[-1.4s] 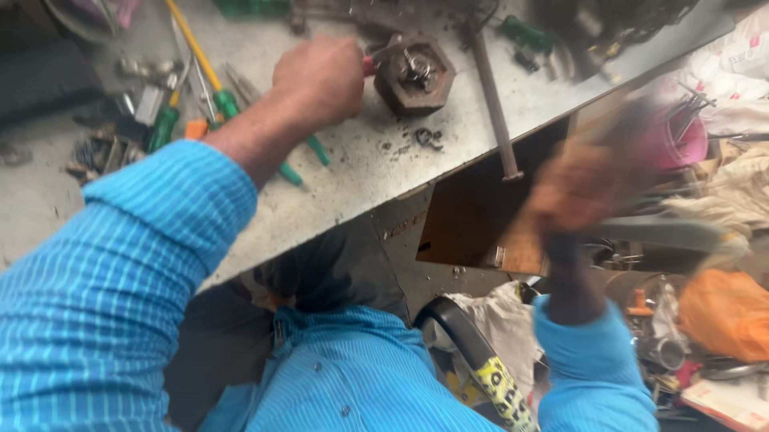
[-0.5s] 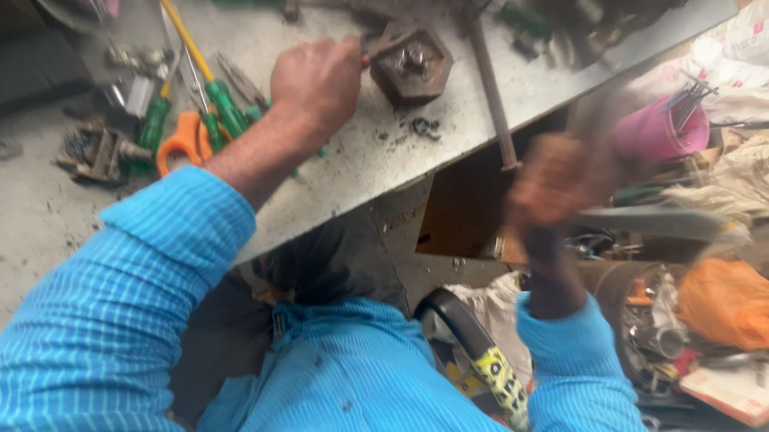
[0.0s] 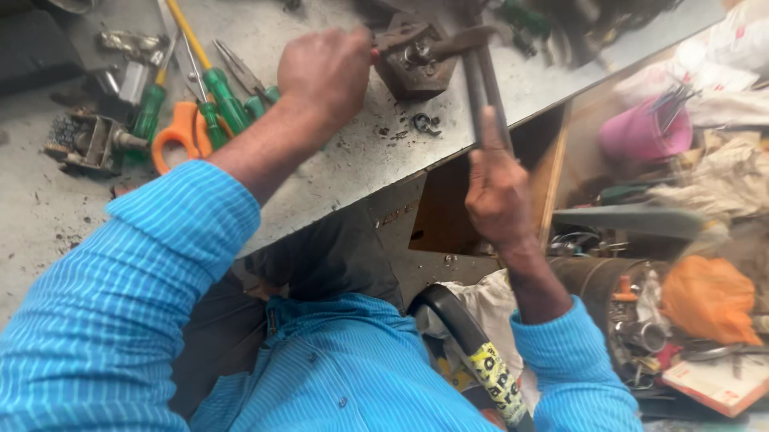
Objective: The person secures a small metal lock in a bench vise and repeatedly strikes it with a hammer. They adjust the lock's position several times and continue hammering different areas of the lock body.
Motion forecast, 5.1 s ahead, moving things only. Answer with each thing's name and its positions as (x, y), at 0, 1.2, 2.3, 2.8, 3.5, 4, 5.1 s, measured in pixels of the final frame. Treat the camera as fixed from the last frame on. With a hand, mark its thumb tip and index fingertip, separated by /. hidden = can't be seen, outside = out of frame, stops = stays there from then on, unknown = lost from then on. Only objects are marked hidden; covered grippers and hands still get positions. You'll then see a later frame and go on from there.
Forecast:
hammer with dark handle: (482, 102) (526, 131) (538, 81) (487, 105) (443, 94) (444, 91) (435, 88)
red-handled pliers: (374, 52) (369, 49) (372, 49) (353, 40) (345, 32) (342, 38) hidden
small metal lock with ring: (416, 55) (412, 52) (414, 52) (403, 64) stops
left hand: (362, 60)/(347, 56) (364, 54)/(351, 58) (355, 60)/(354, 56) (339, 63)/(323, 63) (327, 53)/(313, 83) (331, 61)/(320, 83) (335, 33)/(329, 34)
right hand: (496, 143)/(504, 106) (492, 150)/(505, 113) (518, 149)/(549, 111) (480, 161)/(494, 133) (450, 142)/(463, 100) (449, 138)/(462, 97) (449, 131)/(452, 81)

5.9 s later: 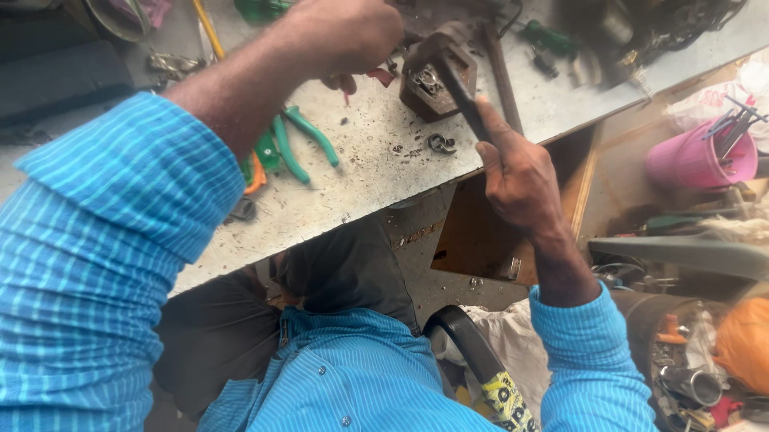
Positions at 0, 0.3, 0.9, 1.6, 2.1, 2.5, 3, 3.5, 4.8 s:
hammer with dark handle: (464, 102) (603, 92) (558, 103) (513, 91) (507, 87) (500, 85) stops
red-handled pliers: (376, 68) (382, 62) (382, 62) (381, 62) (385, 70) (395, 89) (399, 88) (395, 81) (377, 73)
small metal lock with ring: (425, 82) (424, 79) (423, 74) (406, 74) (418, 65) (444, 74) (447, 86) (449, 106) (454, 113)
left hand: (381, 36)/(374, 51) (392, 26)/(381, 37) (378, 43)/(390, 60) (373, 69)/(376, 47) (393, 98)/(387, 60) (374, 126)/(395, 67) (372, 121)/(402, 63) (378, 101)/(398, 59) (381, 102)/(371, 82)
right hand: (475, 143)/(481, 93) (541, 142)/(556, 93) (520, 130)/(536, 81) (515, 127)/(533, 89) (509, 121)/(519, 90) (447, 87)/(451, 70) (451, 81)/(460, 89) (471, 71)/(448, 98) (460, 77)/(453, 90)

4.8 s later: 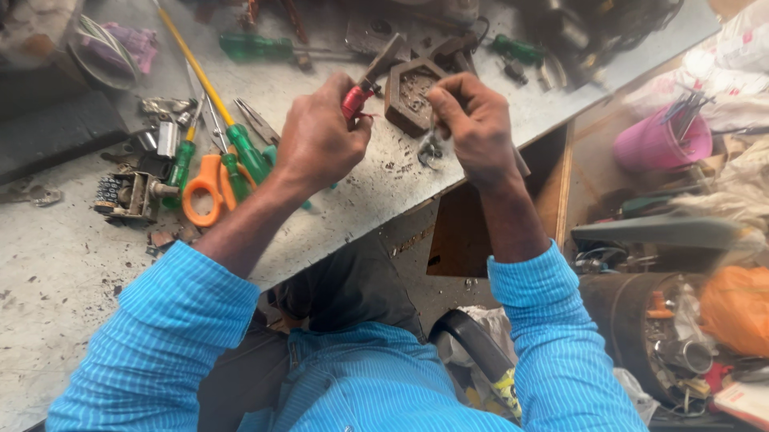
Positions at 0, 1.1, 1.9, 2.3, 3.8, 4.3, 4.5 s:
red-handled pliers: (359, 94) (352, 95) (339, 92) (340, 92) hidden (339, 86) (349, 103)
small metal lock with ring: (436, 125) (437, 143) (415, 152) (455, 146) hidden hidden hidden
small dark broken fragments: (429, 152) (429, 152) (410, 153) (448, 147) hidden hidden hidden
left hand: (366, 120)/(354, 102) (363, 123)/(357, 103) (368, 121)/(355, 103) (365, 120)/(356, 103) (342, 129)/(335, 117) (376, 123)/(363, 103) (378, 135)/(368, 113)
right hand: (438, 91)/(433, 103) (450, 142)/(451, 130) (417, 161)/(415, 146) (471, 150)/(459, 149) (663, 271)/(672, 269) (372, 156)/(386, 122) (372, 151)/(379, 115)

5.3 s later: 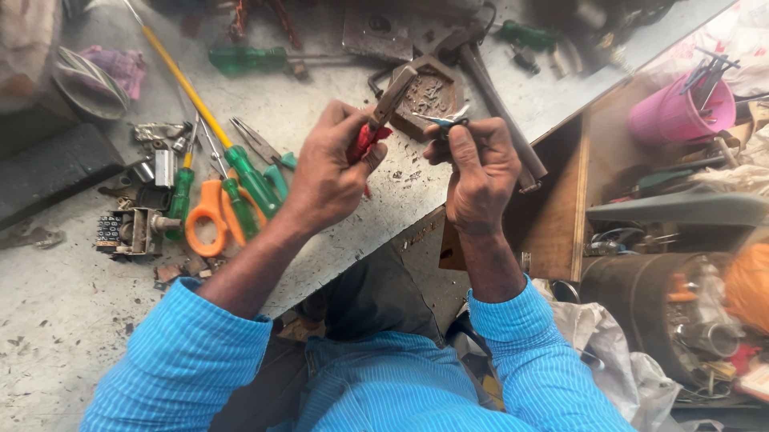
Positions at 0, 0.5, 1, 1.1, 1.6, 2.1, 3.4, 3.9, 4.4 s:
red-handled pliers: (371, 128) (381, 135) (383, 137) (385, 135) (377, 127) (375, 125) (389, 84) (378, 75) (369, 75)
small metal lock with ring: (447, 120) (445, 111) (442, 108) (441, 105) (429, 96) (423, 98) (397, 100) (406, 101) (400, 97)
left hand: (385, 150)/(388, 125) (389, 154)/(392, 137) (386, 156)/(394, 137) (384, 157)/(390, 145) (382, 165)/(372, 152) (390, 156)/(375, 143) (392, 38)/(393, 27) (366, 17)/(368, 47) (356, 33)/(367, 37)
right hand: (460, 131)/(459, 134) (439, 127)/(454, 125) (435, 123)/(447, 121) (438, 119)/(449, 118) (438, 108)/(443, 99) (425, 108)/(421, 94) (370, 99)/(372, 73) (409, 118)/(411, 103) (399, 98)/(408, 94)

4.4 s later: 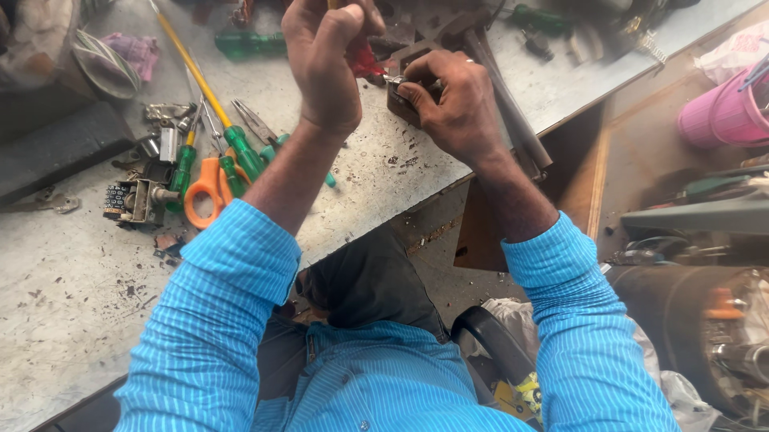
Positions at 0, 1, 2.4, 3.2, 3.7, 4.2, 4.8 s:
hammer with dark handle: (500, 92) (500, 92) (510, 83) (444, 109) (439, 120) (441, 118) (470, 103)
red-handled pliers: (363, 56) (372, 68) (380, 83) (350, 67) (368, 67) (391, 54) (382, 77)
small metal lock with ring: (398, 80) (406, 80) (408, 86) (401, 89) (403, 92) (417, 91) (405, 83)
left hand: (349, 13)/(360, 17) (379, 11)/(369, 25) (361, 47)/(386, 68) (298, 3)/(343, 16) (348, 20)/(370, 35) outside/(387, 11) (369, 6)/(383, 39)
right hand: (400, 84)/(410, 80) (404, 89)/(422, 77) (517, 114)/(533, 93) (473, 158)/(466, 113) (474, 171)/(464, 124) (468, 170)/(463, 125) (498, 161)/(500, 113)

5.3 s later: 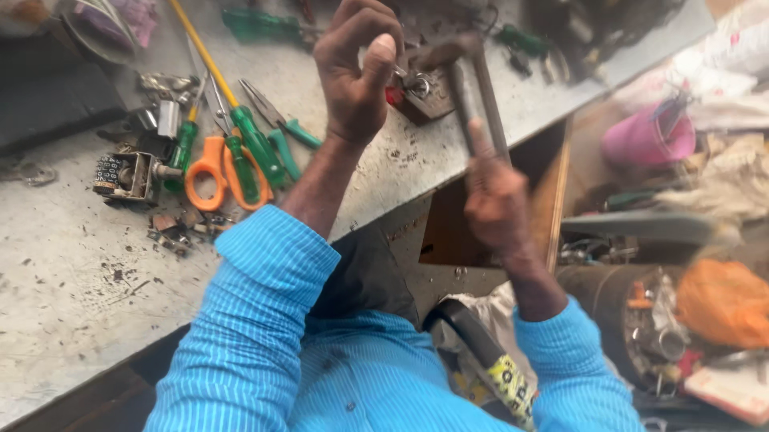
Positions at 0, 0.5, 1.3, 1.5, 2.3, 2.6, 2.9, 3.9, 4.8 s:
hammer with dark handle: (466, 108) (486, 99) (458, 118) (711, 140) (426, 85) (442, 92) (454, 108) (481, 139) (582, 168)
red-handled pliers: (393, 86) (388, 87) (386, 93) (383, 84) (364, 73) (377, 79) (395, 88) (404, 109) (400, 111)
small metal lock with ring: (416, 84) (413, 82) (414, 88) (413, 83) (411, 86) (424, 94) (443, 105) (422, 103) (426, 101)
left hand: (388, 38)/(395, 50) (381, 35)/(387, 45) (376, 34)/(384, 55) (366, 33)/(384, 44) (341, 32)/(357, 45) (354, 46)/(370, 54) (380, 54)/(392, 68) (400, 65)/(404, 67) (394, 61)/(403, 65)
right hand: (491, 166)/(495, 128) (503, 161)/(509, 127) (475, 160)/(479, 135) (636, 160)/(668, 128) (444, 126)/(442, 77) (454, 132)/(453, 84) (468, 152)/(473, 109) (501, 185)/(503, 140) (513, 188)/(522, 152)

